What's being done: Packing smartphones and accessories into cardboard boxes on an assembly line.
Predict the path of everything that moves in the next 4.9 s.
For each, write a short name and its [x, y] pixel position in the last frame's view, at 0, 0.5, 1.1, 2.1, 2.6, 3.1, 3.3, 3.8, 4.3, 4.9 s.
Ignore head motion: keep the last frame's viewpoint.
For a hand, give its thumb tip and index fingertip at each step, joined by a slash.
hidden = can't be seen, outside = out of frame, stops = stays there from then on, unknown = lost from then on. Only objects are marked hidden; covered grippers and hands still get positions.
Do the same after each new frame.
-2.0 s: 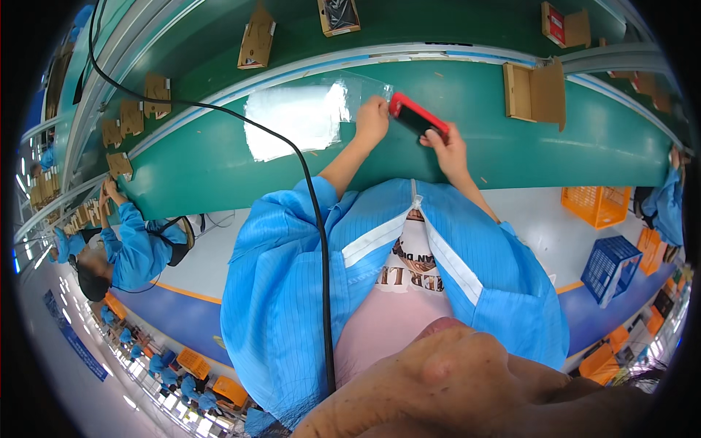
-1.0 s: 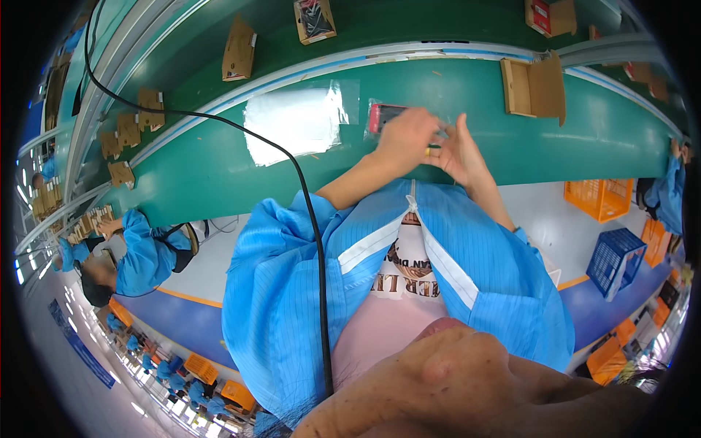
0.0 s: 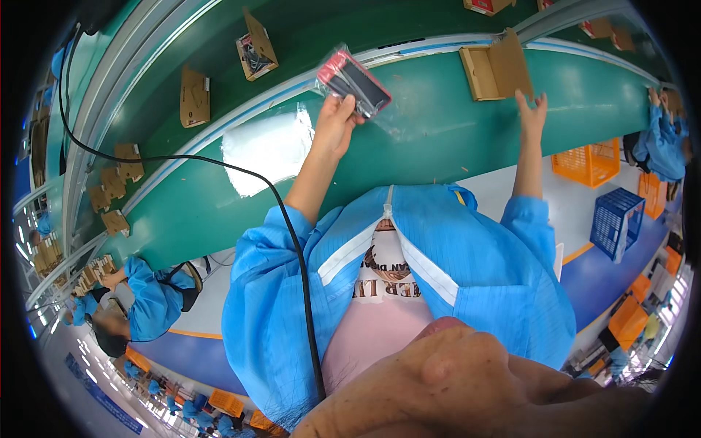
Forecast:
red smartphone: [355, 84] [376, 93] [372, 90] [314, 22] stops
clear plastic bag: [355, 84] [376, 93] [372, 90] [314, 22] stops
small cardboard box: [495, 70] [380, 88] [382, 82] [325, 20] stops
red smartphone: [482, 4] [482, 4] [482, 4] [436, 21] [423, 84] [423, 84] [423, 87] [403, 100] [368, 126] [374, 122]
clear plastic bag: hidden hidden hidden [304, 128] [304, 128] [334, 115] [335, 108] [327, 109] [315, 98] [340, 108]
small cardboard box: [489, 4] [489, 4] [489, 4] [437, 10] [446, 60] [488, 75] stops
left hand: [352, 96]/[355, 94] [375, 110]/[366, 103] [369, 104]/[360, 82] [374, 117]/[363, 99] [369, 117]/[360, 101] [384, 138]/[379, 119] [368, 128]/[364, 118] [355, 122]/[354, 119] [348, 114]/[348, 110] [381, 126]/[380, 118]
right hand: [515, 93]/[525, 101] [401, 108]/[404, 111] [403, 99]/[405, 104] [468, 33]/[468, 22] [473, 92]/[470, 75] [441, 94]/[451, 88] [412, 86]/[415, 55] [420, 104]/[418, 109] [376, 137]/[390, 134] [402, 121]/[399, 123]

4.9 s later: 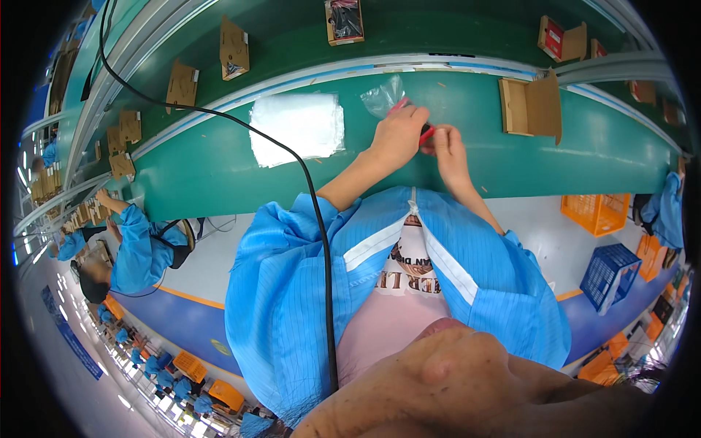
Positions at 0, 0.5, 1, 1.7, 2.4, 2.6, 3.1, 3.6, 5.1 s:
red smartphone: [414, 123] [430, 110] [401, 82] [421, 97] [324, 38] stops
clear plastic bag: [387, 101] [428, 110] [402, 82] [421, 97] [324, 38] stops
small cardboard box: [530, 106] [530, 106] [530, 106] [427, 98] [326, 37] stops
red smartphone: [552, 38] [552, 38] [552, 38] [552, 38] [552, 38] [552, 38] [496, 47] [456, 118] [402, 126]
small cardboard box: [562, 39] [562, 39] [562, 39] [562, 39] [562, 39] [562, 39] [498, 36] [492, 106] [524, 116]
left hand: [420, 129]/[421, 120] [409, 126]/[408, 129] [391, 90]/[391, 83] [413, 112]/[397, 96] [404, 108]/[396, 87] [403, 112]/[395, 92] unknown
right hand: [441, 129]/[436, 131] [433, 134]/[430, 127] [538, 136]/[550, 139] [438, 122]/[440, 125] [449, 46]/[460, 43] [511, 44]/[530, 53] [521, 72]/[524, 52] [512, 126]/[515, 113] [418, 142]/[422, 136]

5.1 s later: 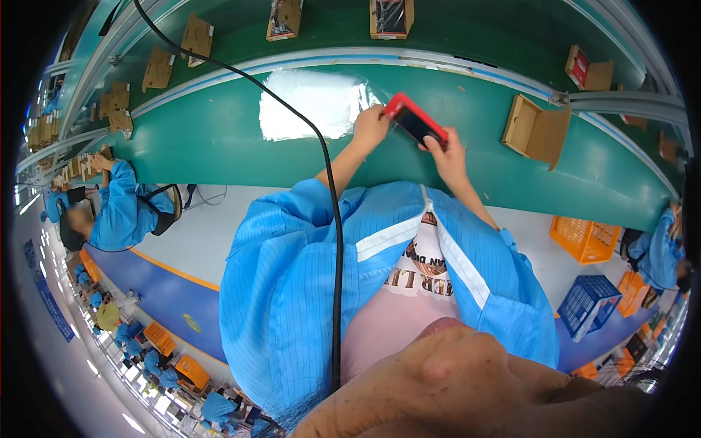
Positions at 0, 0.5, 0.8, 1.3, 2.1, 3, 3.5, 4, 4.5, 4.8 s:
red smartphone: [416, 122] [411, 129] [414, 113] [429, 118] [446, 103] [434, 86] [401, 24] stops
clear plastic bag: [361, 99] [376, 92] [412, 112] [424, 117] [445, 103] [434, 87] [401, 24] stops
small cardboard box: [536, 131] [536, 131] [536, 131] [536, 131] [457, 105] [444, 85] [404, 24] stops
small cardboard box: [588, 70] [588, 70] [588, 70] [588, 70] [588, 70] [588, 70] [588, 70] [530, 78] [516, 116] [529, 120]
left hand: [390, 116]/[391, 116] [400, 126]/[404, 116] [436, 148]/[445, 138] [422, 115]/[424, 117] [441, 115]/[440, 106] [412, 97]/[407, 78] [408, 101]/[405, 85] [408, 100]/[406, 84] [409, 102]/[406, 86] [374, 108]/[369, 92]
right hand: [431, 139]/[435, 134] [418, 135]/[419, 141] [460, 129]/[438, 133] [441, 150]/[450, 127] [466, 129]/[467, 124] [465, 98]/[467, 95] [540, 61]/[555, 75] [530, 108]/[535, 95] [518, 135]/[527, 128] [509, 158]/[515, 158]

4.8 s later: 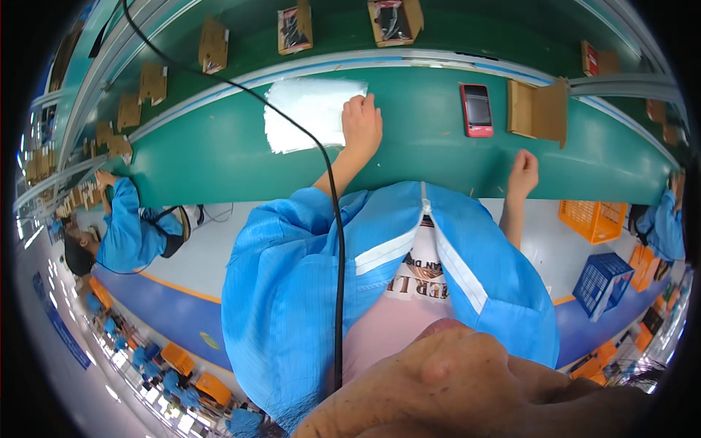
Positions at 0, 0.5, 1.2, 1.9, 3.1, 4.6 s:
red smartphone: [476, 109] [475, 111] [450, 124] [427, 136] [419, 75] [459, 103]
clear plastic bag: [334, 104] [345, 105] [388, 109] [379, 107] [412, 78] [459, 103]
small cardboard box: [537, 111] [537, 111] [537, 111] [537, 111] [537, 111] [472, 102]
left hand: [382, 111]/[375, 96] [375, 101]/[375, 96] [405, 121]/[406, 120] [398, 111]/[399, 112] [384, 85]/[382, 83] [445, 109]/[441, 107]
right hand: [519, 149]/[525, 150] [465, 103]/[486, 82] [463, 141]/[461, 134] [435, 151]/[440, 148] [429, 93]/[423, 85] [478, 128]/[480, 128]

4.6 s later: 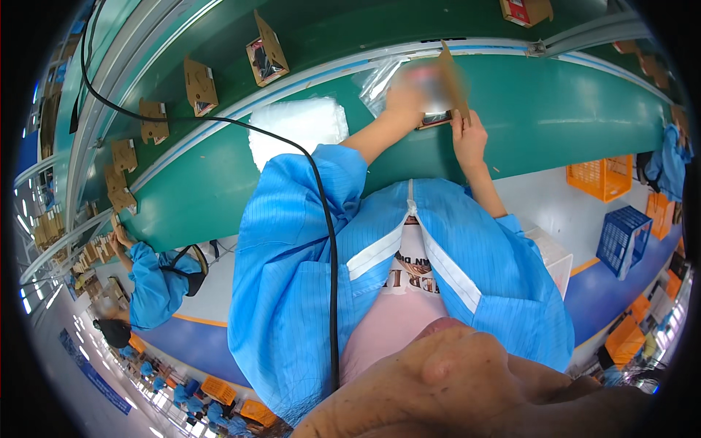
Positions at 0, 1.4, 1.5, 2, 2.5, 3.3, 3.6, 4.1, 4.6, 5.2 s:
red smartphone: [430, 93] outside stops
clear plastic bag: [430, 93] outside stops
small cardboard box: [442, 90] outside stops
red smartphone: [517, 10] [517, 10] [517, 10] [517, 10] [492, 27] [469, 87] [465, 90] [438, 111] [451, 110] [434, 118]
clear plastic bag: [381, 83] [379, 81] [381, 80] [396, 87] [395, 92] [398, 91] [399, 90] [387, 93] stops
small cardboard box: [527, 11] [527, 11] [527, 11] [527, 11] [498, 12] [547, 93] stops
left hand: [421, 101]/[416, 101] [375, 79]/[371, 73] [401, 97]/[397, 90] [424, 118]/[418, 109] [413, 114]/[411, 110] [407, 112]/[410, 109] [411, 111]/[414, 108] [408, 97]/[406, 96] [413, 111]/[412, 108] [398, 95]/[396, 92]
right hand: [457, 114]/[459, 114] [413, 84]/[423, 93] [412, 84]/[425, 95] [503, 28]/[522, 34] [520, 49]/[522, 43] [500, 116]/[507, 128] [451, 79]/[465, 49] [448, 126]/[452, 121] [461, 130]/[465, 129] [444, 133]/[453, 132]

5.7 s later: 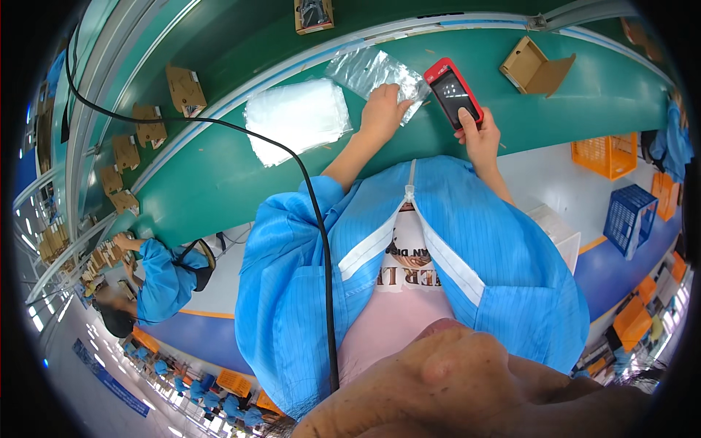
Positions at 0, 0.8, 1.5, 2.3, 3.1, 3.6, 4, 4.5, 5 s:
red smartphone: [453, 95] [418, 106] [402, 75] [416, 43] [418, 81] [426, 79] [392, 61] [451, 68] [449, 69]
clear plastic bag: [378, 81] [374, 78] [397, 77] [416, 47] [417, 84] [427, 83] [399, 64] [452, 65] [451, 68]
small cardboard box: [535, 69] [535, 69] [535, 69] [535, 69] [535, 69] [535, 69] [535, 69] [462, 59] [459, 64]
clear plastic bag: hidden [411, 90] [411, 90] [394, 71] [392, 86] [370, 66] [371, 57] stops
left hand: [408, 102]/[401, 95] [392, 80]/[391, 78] [429, 118]/[435, 109] [370, 38]/[359, 34] [383, 55]/[373, 45] [379, 63]/[353, 50] [387, 60]/[387, 55] [433, 73]/[445, 55] [450, 81]/[444, 62]
right hand: [462, 110]/[464, 114] [430, 125]/[441, 121] [420, 76]/[407, 81] [428, 60]/[417, 57] [438, 95]/[424, 88] [442, 98]/[436, 88] [490, 109]/[496, 103] [471, 83]/[474, 78] [466, 85]/[470, 78]

